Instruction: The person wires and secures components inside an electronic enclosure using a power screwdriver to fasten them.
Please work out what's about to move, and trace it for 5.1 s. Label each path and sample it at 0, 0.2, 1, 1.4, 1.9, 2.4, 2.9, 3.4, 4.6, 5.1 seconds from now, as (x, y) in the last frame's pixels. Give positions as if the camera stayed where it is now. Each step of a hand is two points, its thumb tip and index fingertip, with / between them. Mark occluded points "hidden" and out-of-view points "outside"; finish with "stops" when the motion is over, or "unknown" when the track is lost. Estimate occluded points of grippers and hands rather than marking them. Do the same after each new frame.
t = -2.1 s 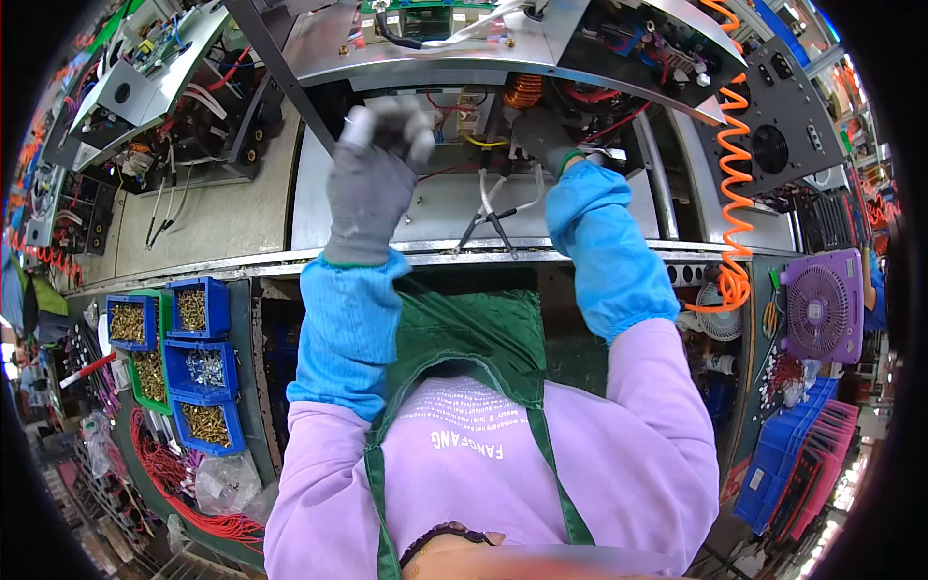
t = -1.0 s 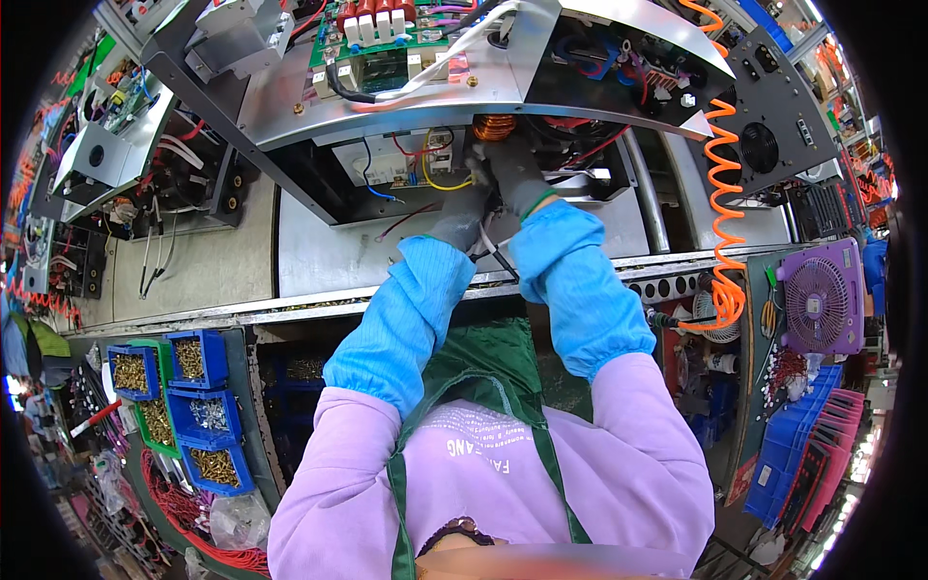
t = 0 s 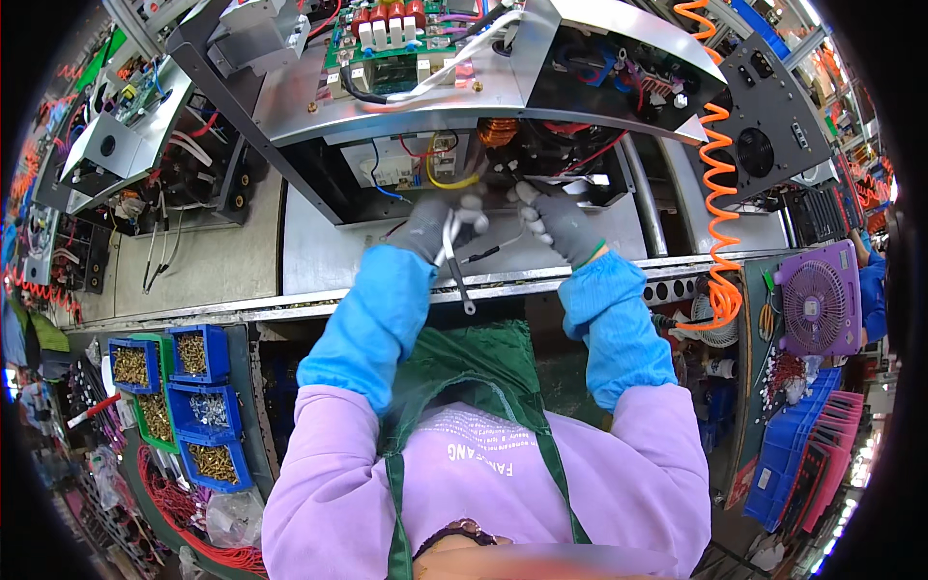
pair of white cables with black ends: (450, 239) (452, 226) (511, 200) (531, 126) (554, 129) (533, 132) hidden hidden (540, 126) (540, 126)
left hand: (457, 178)/(475, 179) (461, 166)/(473, 168) (492, 148)/(491, 168) (471, 142)/(478, 159) (486, 129)/(478, 129) (480, 134)/(469, 130) (489, 135)/(468, 135) (486, 131)/(471, 131) (489, 131)/(473, 140) (494, 141)/(469, 137)
right hand: (518, 188)/(510, 200) (514, 195)/(511, 196) (529, 222)/(500, 227) (535, 147)/(529, 128) (553, 120)/(547, 131) (538, 135)/(528, 128) (578, 123)/(582, 110) (541, 122)/(555, 110) (549, 154)/(547, 146) (556, 159)/(539, 155)

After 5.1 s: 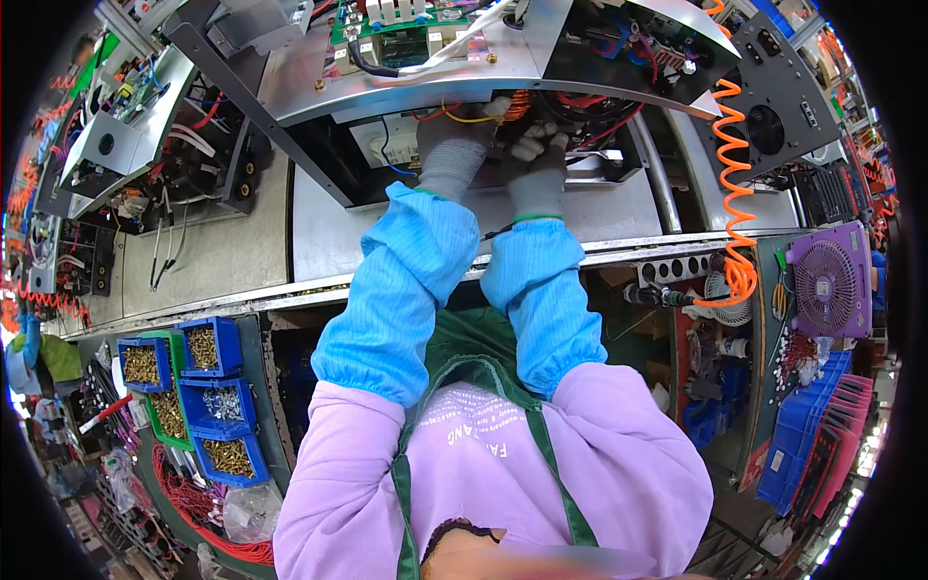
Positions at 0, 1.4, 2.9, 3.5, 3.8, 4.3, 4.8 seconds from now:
pair of white cables with black ends: (550, 102) (550, 102) (550, 102) (550, 102) (544, 121) (503, 176) (503, 176)
left hand: (505, 118)/(479, 114) (474, 150)/(477, 156) (465, 238)/(467, 225) (463, 246)/(466, 235) (466, 251)/(464, 239) (478, 265)/(471, 251) (444, 179)/(445, 168)
right hand: (568, 135)/(551, 131) (491, 156)/(488, 140) (533, 145)/(509, 140) (481, 163)/(474, 149) (490, 170)/(497, 161) (426, 220)/(418, 216) (504, 159)/(504, 148)

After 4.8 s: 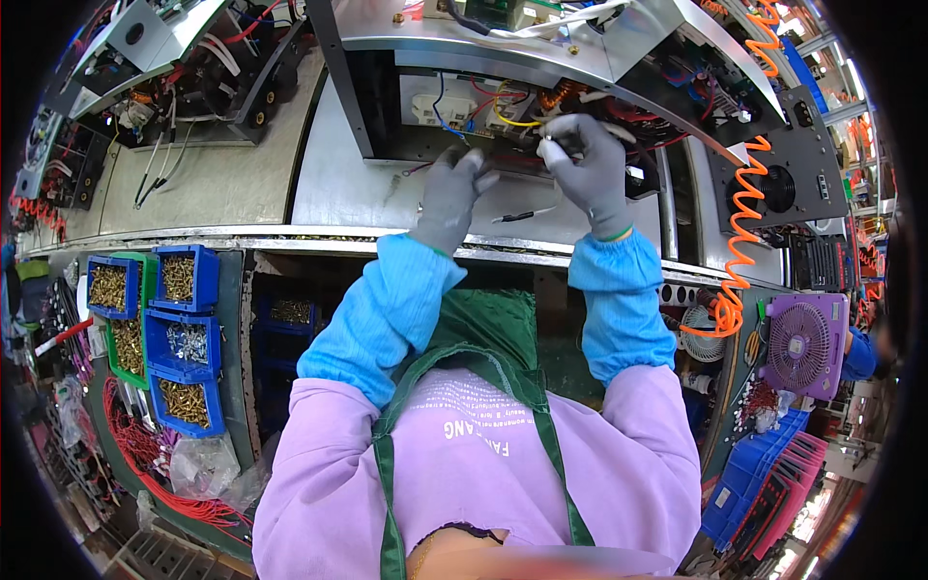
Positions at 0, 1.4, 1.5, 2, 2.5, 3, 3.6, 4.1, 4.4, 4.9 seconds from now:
pair of white cables with black ends: (586, 157) (586, 157) (586, 157) (586, 157) (606, 91) (587, 91) (582, 109) (578, 122) (575, 128) (565, 123)
left hand: (474, 152)/(476, 142) (492, 133)/(487, 136) (492, 135)/(486, 138) (488, 135)/(486, 127) (502, 137)/(507, 127) (502, 120)/(519, 116) (495, 103)/(515, 94) (486, 129)/(499, 116) (485, 141)/(481, 124) (490, 141)/(476, 116)
right hand: (545, 148)/(547, 137) (507, 142)/(519, 121) (509, 143)/(519, 123) (523, 189)/(531, 170) (565, 100)/(564, 116) (567, 94)/(570, 115) (580, 144)/(579, 128) (528, 138)/(527, 124) (518, 139)/(514, 123) (513, 137)/(521, 142)

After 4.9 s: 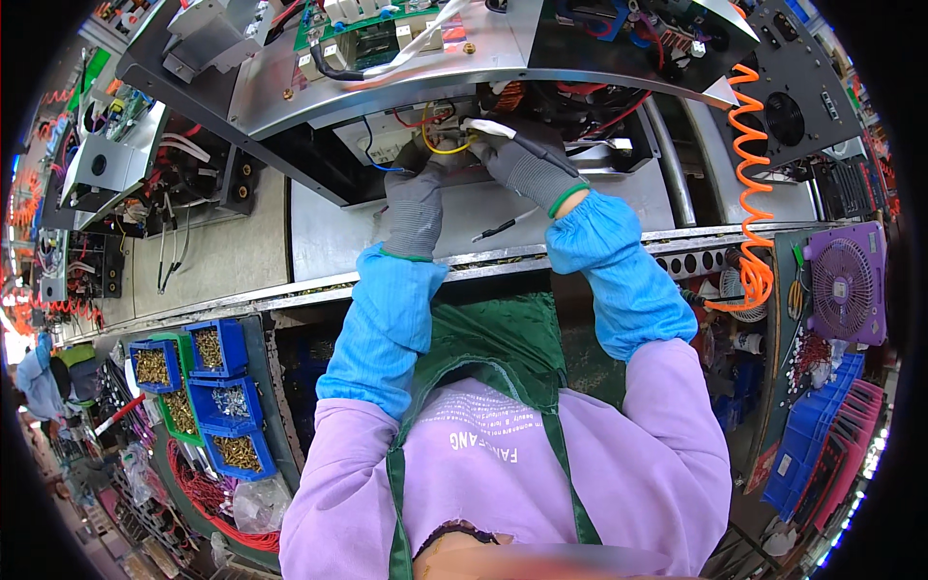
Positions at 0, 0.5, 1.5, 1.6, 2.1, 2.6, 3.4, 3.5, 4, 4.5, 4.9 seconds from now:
pair of white cables with black ends: (494, 129) (493, 120) (517, 163) (516, 162) (511, 162) (495, 149) (494, 136) (493, 135) (503, 80) (518, 170) (514, 162)
left hand: (452, 158)/(434, 134) (453, 153)/(443, 136) (447, 155)/(432, 139) (444, 153)/(429, 135) (441, 155)/(433, 138) (452, 156)/(439, 133) (458, 156)/(439, 133) (456, 154)/(444, 132) (443, 148)/(434, 126) stops
right hand: (474, 146)/(488, 147) (473, 142)/(479, 135) (506, 157)/(503, 147) (504, 158)/(501, 148) (495, 162)/(495, 149) (494, 160)/(493, 135) (489, 170)/(488, 144) (488, 167)/(487, 138) (495, 106)/(505, 114) (476, 162)/(474, 157) (473, 155)/(476, 146)

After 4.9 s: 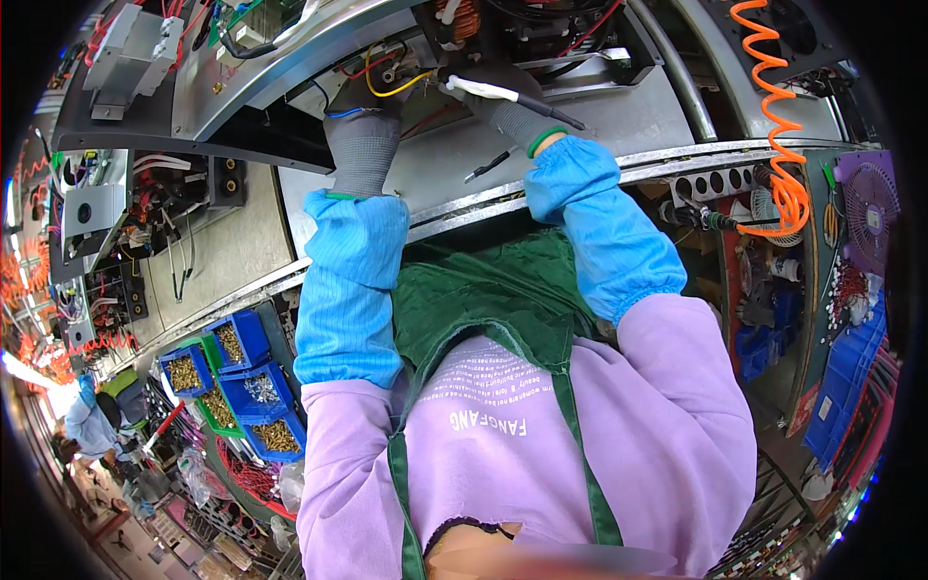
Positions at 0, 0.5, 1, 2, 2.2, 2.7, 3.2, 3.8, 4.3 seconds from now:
silver power screwdriver: (686, 215) (686, 215) (686, 215) (684, 218) (694, 270) (566, 230) (521, 278) (465, 248) (458, 256)
orange coiled air hose: (773, 94) (773, 94) (773, 94) (778, 68) (812, 70) (738, 85) (748, 105) (683, 94) (675, 105)
left hand: (410, 86)/(387, 68) (404, 90)/(384, 73) (405, 88)/(381, 73) (425, 80)/(400, 65) (418, 79)/(392, 65) (427, 69)/(407, 62) (430, 72)/(400, 65) stops
right hand: (452, 94)/(455, 83) (440, 95)/(451, 92) (441, 95)/(449, 96) (714, 240)/(703, 215) (737, 290)/(728, 263) (603, 239)/(595, 208) (567, 271)/(577, 189) (540, 202)/(526, 146) (528, 225)/(531, 150)

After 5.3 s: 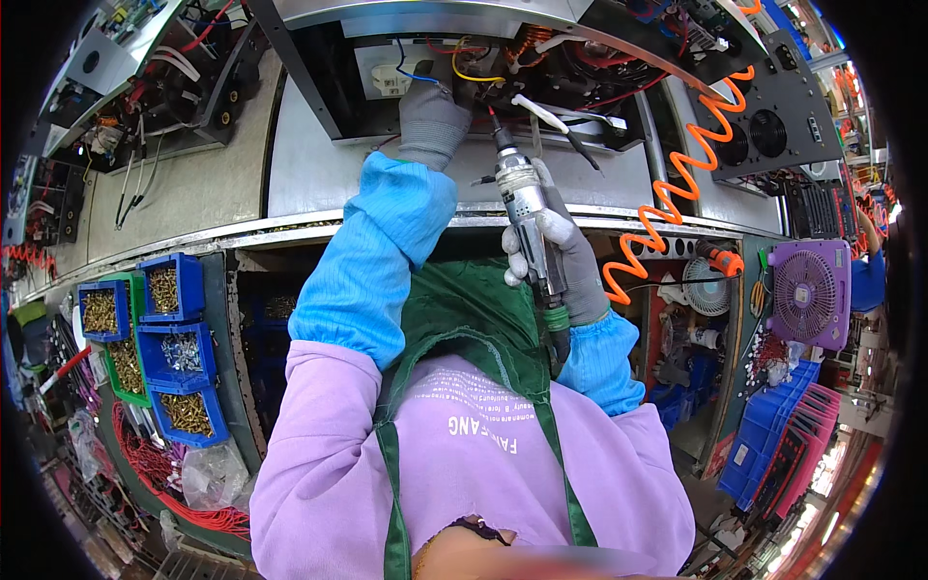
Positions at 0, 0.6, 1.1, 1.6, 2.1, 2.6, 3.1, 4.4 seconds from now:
silver power screwdriver: (525, 212) (534, 230) (524, 221) (525, 218) (520, 223) (515, 223) (489, 220) (498, 274)
orange coiled air hose: (689, 159) (695, 166) (695, 167) (694, 165) (694, 164) (678, 167) (662, 180) (680, 193)
left hand: (471, 87)/(452, 69) (469, 85)/(448, 59) (467, 87)/(457, 64) (469, 93)/(450, 72) (470, 87)/(445, 62) (473, 89)/(447, 63) (475, 86)/(444, 67) (408, 166)/(404, 164)
right hand: (549, 216)/(536, 176) (547, 235)/(543, 180) (535, 228)/(532, 177) (537, 225)/(535, 173) (529, 235)/(529, 179) (546, 220)/(508, 188) (507, 216)/(499, 181) (511, 302)/(504, 235)

